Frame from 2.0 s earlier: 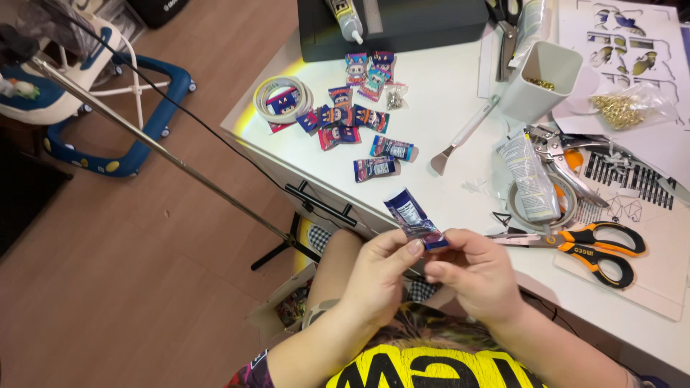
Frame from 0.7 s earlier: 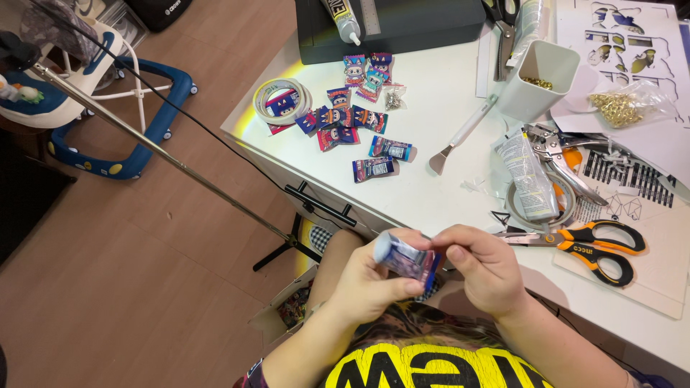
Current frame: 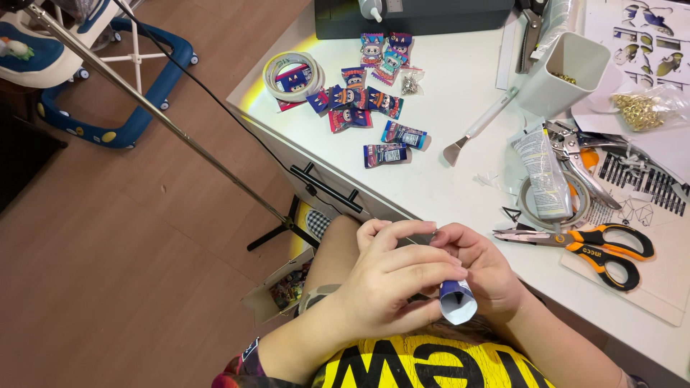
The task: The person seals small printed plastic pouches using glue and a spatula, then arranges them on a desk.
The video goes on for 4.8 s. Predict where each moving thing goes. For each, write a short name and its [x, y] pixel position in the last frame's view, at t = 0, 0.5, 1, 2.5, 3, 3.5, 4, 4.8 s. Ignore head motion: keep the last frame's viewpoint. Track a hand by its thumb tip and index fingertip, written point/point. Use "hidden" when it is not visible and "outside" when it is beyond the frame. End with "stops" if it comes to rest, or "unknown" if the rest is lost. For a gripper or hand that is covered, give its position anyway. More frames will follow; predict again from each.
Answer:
navy pouch with magenta character: [456, 299] [389, 271] [359, 234] [436, 124] stops
navy pouch with orange character: [346, 97] [346, 97] [346, 97] [351, 90] [354, 93] [377, 153] [382, 192] [377, 198]
left hand: [452, 297]/[461, 274] [404, 276]/[398, 245] [376, 241]/[367, 212] [326, 94]/[327, 75] [344, 108]/[343, 85] [358, 173]/[359, 114] [365, 191]/[364, 185] [365, 207]/[362, 203]
right hand: [449, 278]/[438, 246] [403, 269]/[389, 232] [380, 244]/[380, 255] [378, 288]/[380, 272] [378, 286]/[378, 268] [387, 202]/[372, 193] [391, 201]/[389, 200] [393, 194]/[396, 196]

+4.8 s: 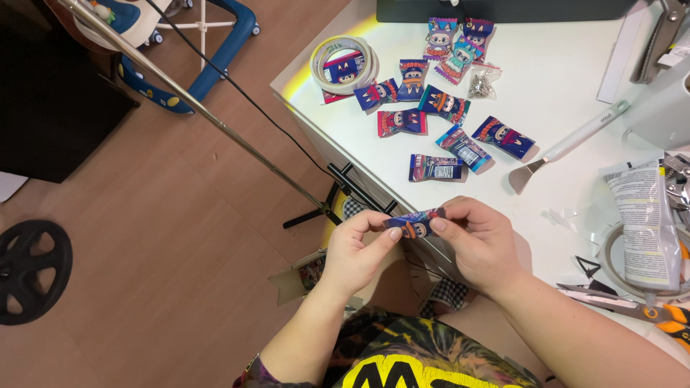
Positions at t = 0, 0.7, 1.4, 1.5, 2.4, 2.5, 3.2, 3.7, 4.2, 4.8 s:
navy pouch with orange character: [415, 224] [424, 248] outside outside outside outside outside outside [569, 386] [516, 283]
left hand: [400, 230]/[397, 224] [416, 264]/[403, 230] outside/[483, 387] outside outside outside outside outside/[517, 384] [526, 348]/[501, 337] [465, 279]/[462, 281]
right hand: [435, 219]/[439, 222] [427, 258]/[429, 242] outside/[493, 382] outside/[500, 385] outside outside outside outside/[568, 383] [534, 316]/[532, 327] [546, 260]/[547, 260]

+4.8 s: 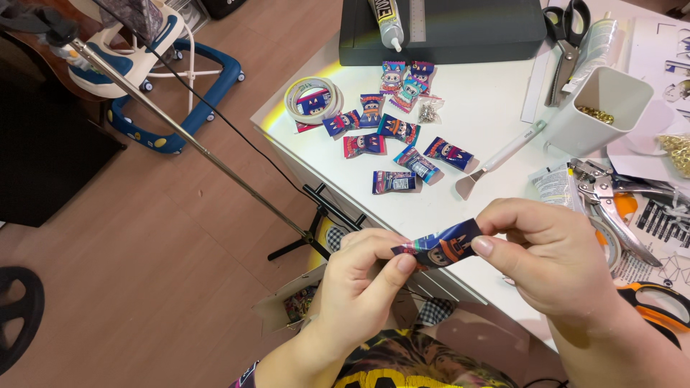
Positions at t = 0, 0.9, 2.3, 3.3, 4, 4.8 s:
navy pouch with orange character: [439, 247] [446, 278] [447, 298] [513, 165] [480, 124] [458, 94]
left hand: [408, 255]/[409, 261] [442, 282]/[437, 267] [423, 303]/[420, 301] [371, 242]/[376, 230] [362, 144]/[334, 122] [368, 137]/[349, 124]
right hand: [477, 241]/[478, 241] [447, 279]/[450, 276] [464, 309]/[469, 299] [554, 180]/[552, 176] [498, 129]/[507, 128] [458, 134]/[465, 115]

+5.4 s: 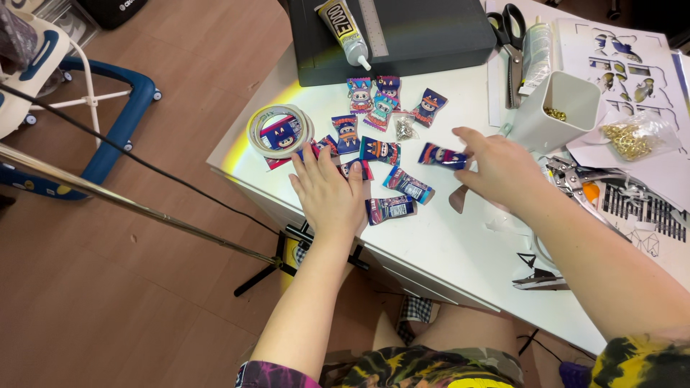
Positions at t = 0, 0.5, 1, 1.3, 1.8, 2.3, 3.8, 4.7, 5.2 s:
navy pouch with magenta character: [443, 157] [449, 158] [455, 159] stops
navy pouch with teal edges: [379, 151] [379, 149] [392, 139] [486, 226] [556, 302] [621, 353] outside [656, 374] [563, 285]
left hand: [355, 161]/[327, 149] [338, 167]/[325, 149] [341, 165]/[328, 150] [357, 178]/[341, 162] [558, 321]/[547, 308] [615, 377]/[606, 349] outside [631, 385]/[615, 369] [520, 300]/[509, 286]
right hand: [461, 178]/[460, 133] [395, 163]/[393, 139] [387, 151]/[388, 122] [455, 256]/[485, 199] [530, 317]/[568, 271] [614, 361]/[614, 335] outside/[667, 384] [671, 372]/[649, 351] [571, 302]/[563, 243]

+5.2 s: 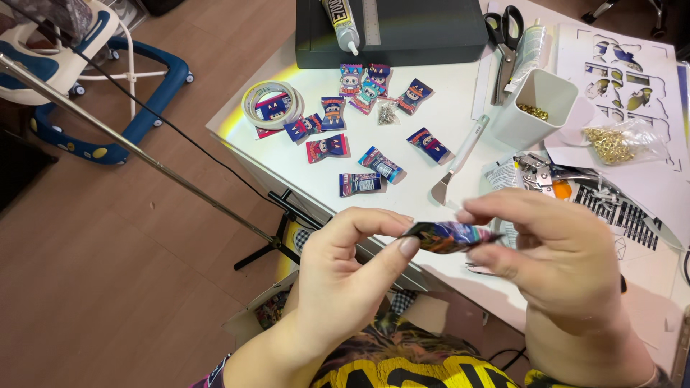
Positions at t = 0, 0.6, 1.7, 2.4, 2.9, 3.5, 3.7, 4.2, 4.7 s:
navy pouch with teal edges: [453, 235] [469, 271] [464, 236] [435, 261] [395, 197] [421, 218] [416, 208] [404, 213] [365, 236]
left hand: [410, 242]/[404, 229] [434, 265]/[442, 253] [435, 250]/[429, 241] [431, 268]/[424, 266] [405, 235]/[395, 241] [407, 244]/[401, 248] [413, 242]/[411, 240] [389, 231]/[389, 228] [361, 250]/[354, 252]
right hand: [469, 258]/[472, 207] [498, 293]/[493, 272] [456, 250]/[457, 240] [463, 261]/[443, 257] [515, 205]/[474, 223] [422, 240]/[412, 226] [429, 236]/[425, 222] [404, 232]/[394, 219] [377, 248]/[367, 245]

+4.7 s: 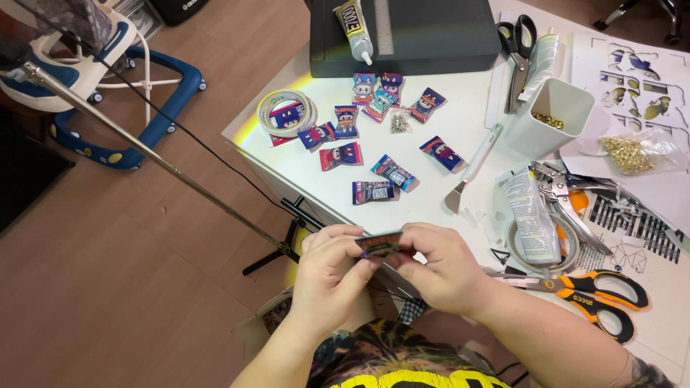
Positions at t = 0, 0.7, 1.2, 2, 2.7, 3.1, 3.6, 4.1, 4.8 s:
navy pouch with teal edges: [381, 245] [372, 251] [408, 266] [398, 248] [398, 255] [403, 266] [418, 281] [432, 286] [415, 281]
left hand: [376, 258]/[369, 261] [356, 253]/[358, 246] [400, 269]/[393, 264] [365, 242]/[364, 232] [349, 237]/[356, 229] [391, 275]/[386, 240] [411, 273]/[412, 270] [417, 277]/[407, 284] [422, 284]/[412, 271]
right hand: [392, 257]/[382, 253] [396, 261]/[387, 260] [417, 270]/[416, 264] [453, 229]/[434, 242] [417, 259]/[422, 260] [415, 272]/[416, 274] [417, 269]/[421, 272] [425, 279]/[429, 279] [418, 276]/[421, 276]

